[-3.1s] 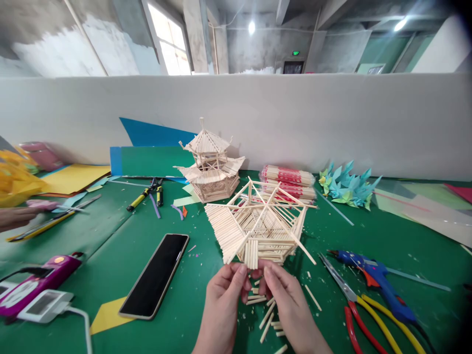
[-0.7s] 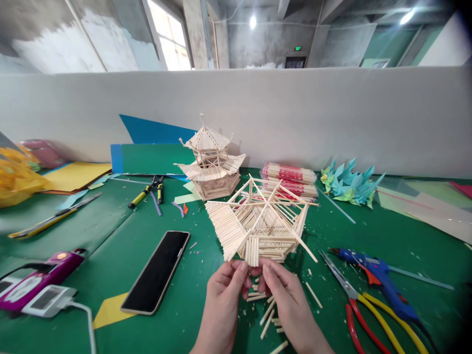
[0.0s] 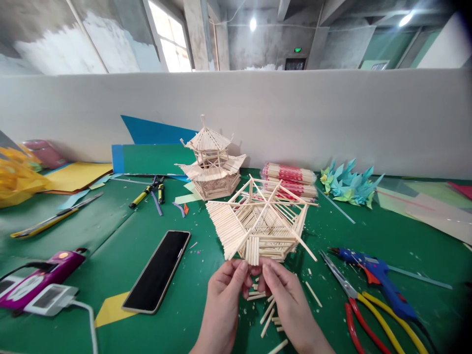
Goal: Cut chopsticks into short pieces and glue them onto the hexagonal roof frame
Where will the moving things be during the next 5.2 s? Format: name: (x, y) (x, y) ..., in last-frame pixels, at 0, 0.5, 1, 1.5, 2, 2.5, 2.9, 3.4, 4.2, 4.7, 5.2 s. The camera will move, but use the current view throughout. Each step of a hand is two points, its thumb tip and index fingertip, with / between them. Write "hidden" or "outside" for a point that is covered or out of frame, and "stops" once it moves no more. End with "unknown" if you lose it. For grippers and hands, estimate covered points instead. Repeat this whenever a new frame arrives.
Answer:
left hand: (249, 262)/(252, 274) (249, 261)/(251, 272) (249, 260)/(252, 271) (250, 261)/(252, 271) (249, 261)/(252, 271) (239, 264)/(249, 275) (238, 283)/(238, 308) (241, 269)/(246, 265) (253, 277)/(257, 281) (249, 274)/(255, 274) (252, 286)/(255, 291)
right hand: (264, 263)/(247, 269) (264, 262)/(247, 263) (263, 261)/(247, 267) (263, 260)/(247, 268) (262, 261)/(247, 269) (277, 272)/(263, 271) (325, 293)/(316, 280) (301, 284)/(295, 274) (291, 294)/(279, 279) (291, 295)/(274, 284) (283, 284)/(273, 279)

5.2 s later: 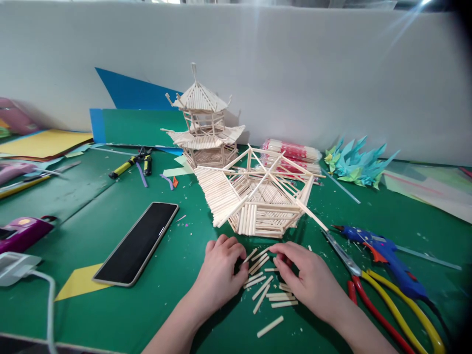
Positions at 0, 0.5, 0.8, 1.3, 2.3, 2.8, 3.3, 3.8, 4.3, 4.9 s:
short wooden chopstick piece: (271, 269) (271, 269) (271, 269) (264, 267) (239, 260) (233, 226) (235, 223) stops
left hand: (244, 261)/(246, 266) (244, 260)/(246, 268) (246, 251)/(248, 260) (243, 249)/(245, 255) (237, 265)/(233, 285) (233, 231)/(230, 245) (234, 230)/(232, 242) (235, 230)/(235, 242) (236, 231)/(237, 240) (239, 231)/(238, 240)
right hand: (280, 259)/(268, 254) (282, 256)/(272, 251) (285, 264)/(277, 263) (291, 275)/(284, 279) (268, 248)/(257, 246) (268, 226)/(259, 224) (262, 223)/(252, 224) (260, 219)/(247, 220) stops

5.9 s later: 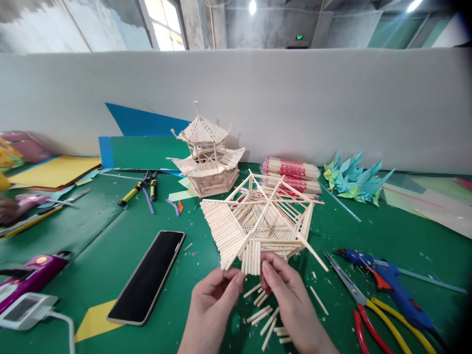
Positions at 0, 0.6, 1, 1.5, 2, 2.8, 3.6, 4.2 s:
short wooden chopstick piece: (244, 261) (245, 260) (245, 260) (245, 260) (245, 260) (248, 299) (282, 320) (280, 318)
left hand: (247, 275)/(245, 282) (246, 274)/(245, 283) (246, 274)/(244, 281) (246, 274)/(245, 279) (246, 274)/(248, 281) (249, 310)/(246, 318) (282, 329)/(282, 340) (281, 327)/(293, 323)
right hand: (263, 262)/(250, 263) (263, 263)/(249, 263) (263, 264)/(251, 265) (264, 264)/(251, 269) (265, 266)/(252, 274) (328, 304)/(323, 293) (287, 309)/(285, 313) (288, 332)/(278, 319)

